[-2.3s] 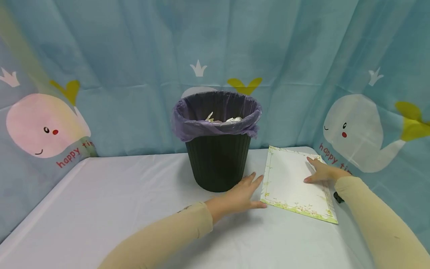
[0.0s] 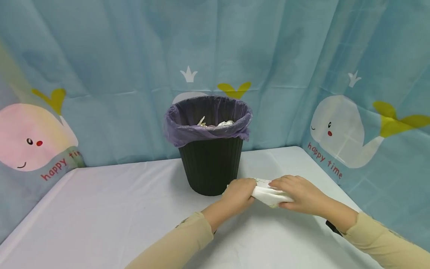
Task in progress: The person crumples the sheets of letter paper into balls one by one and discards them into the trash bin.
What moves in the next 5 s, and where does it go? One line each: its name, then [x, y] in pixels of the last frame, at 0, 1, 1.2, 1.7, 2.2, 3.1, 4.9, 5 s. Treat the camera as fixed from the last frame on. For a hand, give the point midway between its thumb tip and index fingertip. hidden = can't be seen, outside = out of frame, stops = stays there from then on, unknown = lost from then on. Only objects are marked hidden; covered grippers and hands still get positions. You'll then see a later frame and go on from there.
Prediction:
white letter paper with green floral border: [267, 193] [218, 185] [210, 183] [198, 181] [204, 197] [210, 187] [213, 174] [207, 180]
left hand: [250, 196] [214, 173] [206, 174] [183, 167] [200, 174] [205, 197] unknown
right hand: [271, 197] [214, 180] [203, 184] [208, 192] [208, 196] [214, 186] [216, 190] [211, 192]

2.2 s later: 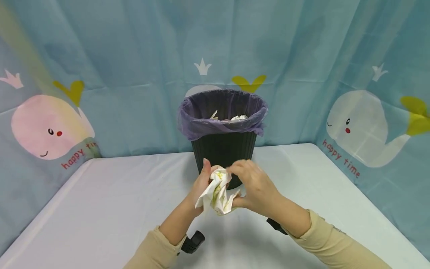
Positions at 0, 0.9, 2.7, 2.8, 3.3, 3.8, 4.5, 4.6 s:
white letter paper with green floral border: [218, 191] [224, 182] [227, 169] [221, 175] [217, 192] [217, 187] stops
left hand: [215, 168] [219, 191] unknown
right hand: [222, 190] [227, 180] [230, 185] [226, 186] [216, 203] [221, 187] [217, 194] [215, 195]

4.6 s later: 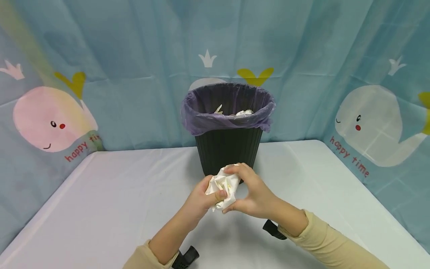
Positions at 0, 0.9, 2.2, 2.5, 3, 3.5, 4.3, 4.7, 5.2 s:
white letter paper with green floral border: [224, 187] [228, 167] [225, 180] [225, 171] [230, 188] [227, 175] [224, 176] [223, 175] [228, 188]
left hand: [224, 189] [217, 171] [216, 177] [216, 168] [219, 172] [213, 165] [216, 173] [215, 174] [218, 189]
right hand: [219, 194] [230, 165] [221, 178] [222, 169] [218, 174] [228, 168] [222, 166] [221, 176] [229, 193]

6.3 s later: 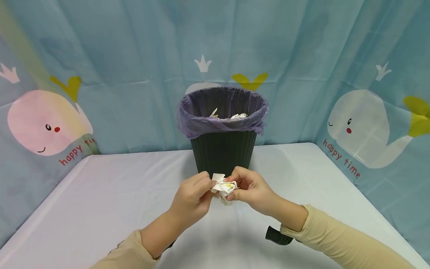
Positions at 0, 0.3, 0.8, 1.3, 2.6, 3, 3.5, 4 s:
white letter paper with green floral border: [224, 188] [221, 181] [218, 178] [222, 183] [221, 173] [224, 181] [243, 145] [257, 72]
left hand: [206, 190] [213, 185] [209, 179] [214, 187] [213, 179] [211, 181] [186, 104] [181, 104]
right hand: [224, 196] [220, 189] [217, 178] [220, 187] [219, 177] [223, 186] [246, 151] [256, 76]

